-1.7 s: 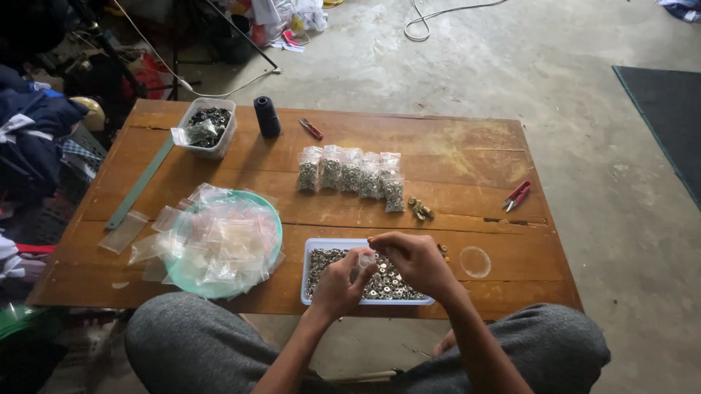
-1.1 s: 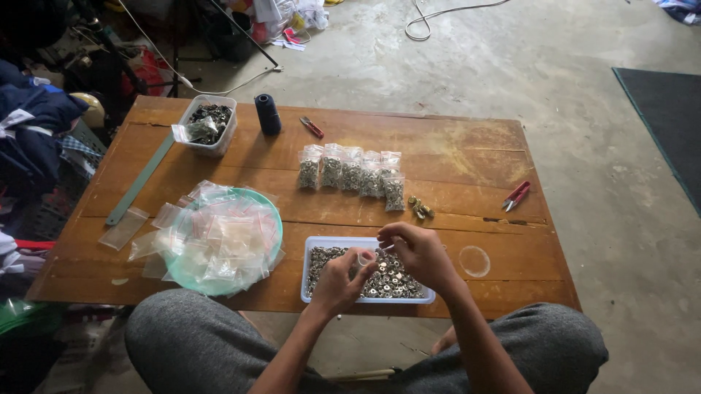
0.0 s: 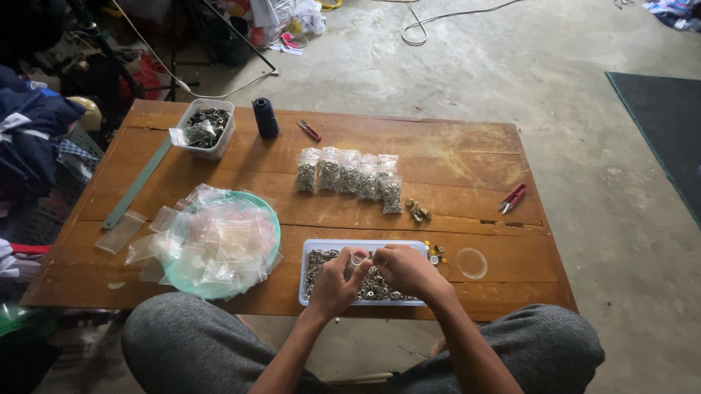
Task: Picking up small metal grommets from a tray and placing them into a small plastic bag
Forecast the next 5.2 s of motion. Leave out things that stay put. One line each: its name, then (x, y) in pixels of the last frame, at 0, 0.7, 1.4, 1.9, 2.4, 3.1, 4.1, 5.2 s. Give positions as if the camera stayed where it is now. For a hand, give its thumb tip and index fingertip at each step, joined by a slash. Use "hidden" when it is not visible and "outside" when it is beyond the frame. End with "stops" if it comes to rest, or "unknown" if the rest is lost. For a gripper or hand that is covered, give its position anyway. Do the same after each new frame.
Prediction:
left hand: (371, 262)/(367, 259) (374, 263)/(369, 260) (378, 273)/(368, 264) (378, 276)/(372, 264) (382, 278)/(374, 264) (377, 279)/(369, 271) (378, 283)/(365, 262) (376, 277)/(363, 262)
right hand: (378, 267)/(378, 265) (375, 250)/(368, 236) (370, 262)/(368, 260) (374, 269)/(374, 266) (382, 255)/(372, 251) (361, 273)/(367, 269) (376, 239)/(376, 237) (376, 258)/(369, 254)

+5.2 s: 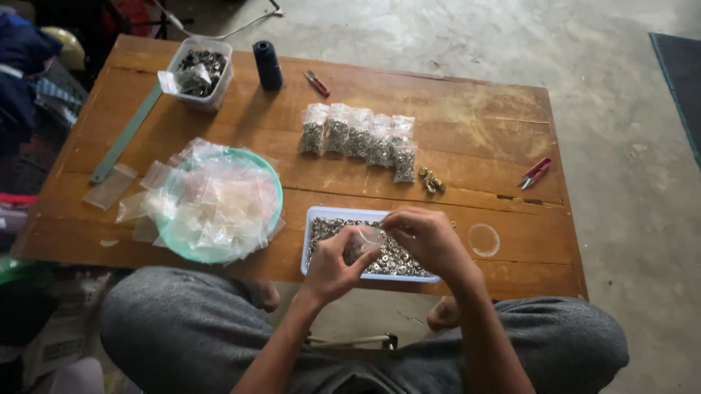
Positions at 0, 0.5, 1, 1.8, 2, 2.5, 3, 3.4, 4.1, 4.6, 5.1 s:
right hand: (387, 233)/(380, 229) (392, 233)/(371, 227) (399, 252)/(392, 245) (396, 235)/(387, 229) (397, 225)/(393, 214) (386, 234)/(380, 226) (385, 233)/(372, 228) (401, 221)/(391, 215) (382, 258)/(375, 245) (382, 252)/(386, 248) (389, 250)/(386, 243)

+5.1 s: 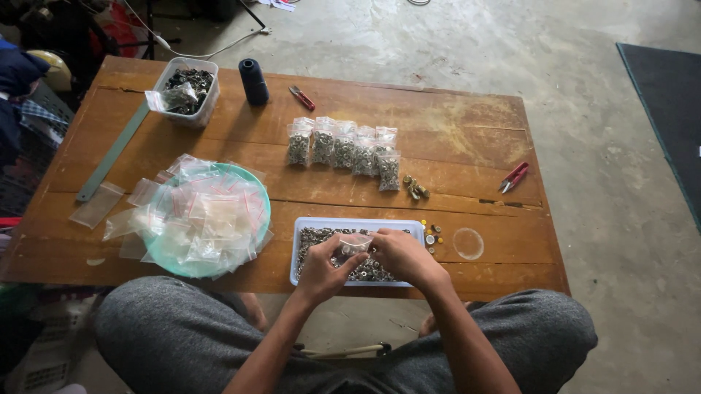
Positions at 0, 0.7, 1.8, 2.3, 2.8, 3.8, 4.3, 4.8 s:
left hand: (369, 254)/(361, 244) (366, 251)/(358, 250) (375, 263)/(361, 251) (375, 265)/(361, 251) (374, 264)/(361, 250) (371, 260)/(358, 249) (365, 257)/(356, 228) (363, 254)/(353, 232)
right hand: (375, 256)/(372, 249) (375, 246)/(373, 247) (376, 228)/(371, 226) (371, 227)/(367, 226) (364, 236)/(360, 233) (365, 246)/(355, 241) (378, 249)/(376, 239) (369, 266)/(361, 256)

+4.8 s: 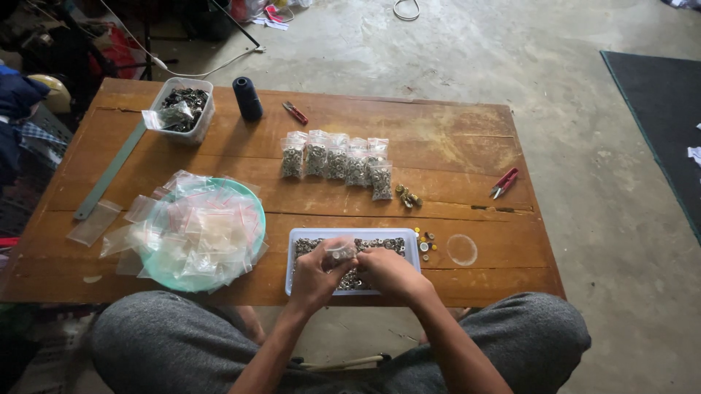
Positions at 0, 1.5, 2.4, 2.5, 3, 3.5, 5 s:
small clear plastic bag: (340, 252) (342, 254) (350, 265) (350, 264) (344, 254) (342, 252) (347, 261)
left hand: (358, 263)/(348, 241) (361, 263)/(347, 243) (369, 272)/(360, 254) (368, 271)/(358, 256) (358, 268)/(351, 243) (358, 265)/(349, 243) (365, 268)/(358, 248)
right hand: (365, 275)/(358, 265) (372, 252)/(364, 249) (367, 258)/(362, 259) (363, 259)/(359, 259) (383, 252)/(378, 248) (361, 275)/(369, 276) (351, 255)/(352, 250)

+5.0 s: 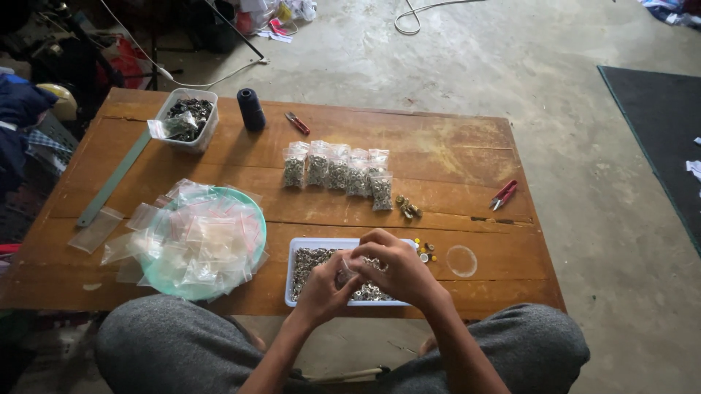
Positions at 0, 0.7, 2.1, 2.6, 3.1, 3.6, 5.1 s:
right hand: (351, 265)/(353, 259) (368, 256)/(363, 236) (363, 272)/(361, 269) (351, 265)/(363, 265) (349, 265)/(357, 264) (352, 268)/(357, 265) (343, 267)/(348, 262)

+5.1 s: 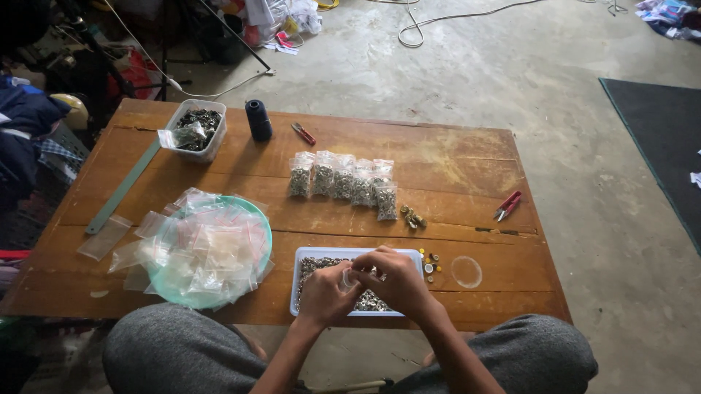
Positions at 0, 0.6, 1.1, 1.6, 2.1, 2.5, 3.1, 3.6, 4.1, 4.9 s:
left hand: (367, 278)/(357, 273) (375, 289)/(366, 264) (374, 295)/(362, 282) (371, 292)/(363, 283) (368, 287)/(366, 278) (364, 289)/(359, 285) (368, 286)/(361, 285) (368, 283)/(363, 281) (367, 280)/(365, 278) (356, 267)/(361, 264)
right hand: (350, 276)/(355, 271) (354, 280)/(354, 274) (362, 272)/(364, 267) (361, 273)/(363, 271) (359, 276)/(361, 271) (356, 279)/(358, 275) (357, 279)/(356, 274) (357, 277)/(357, 274) (359, 276)/(359, 271) (380, 277)/(382, 262)

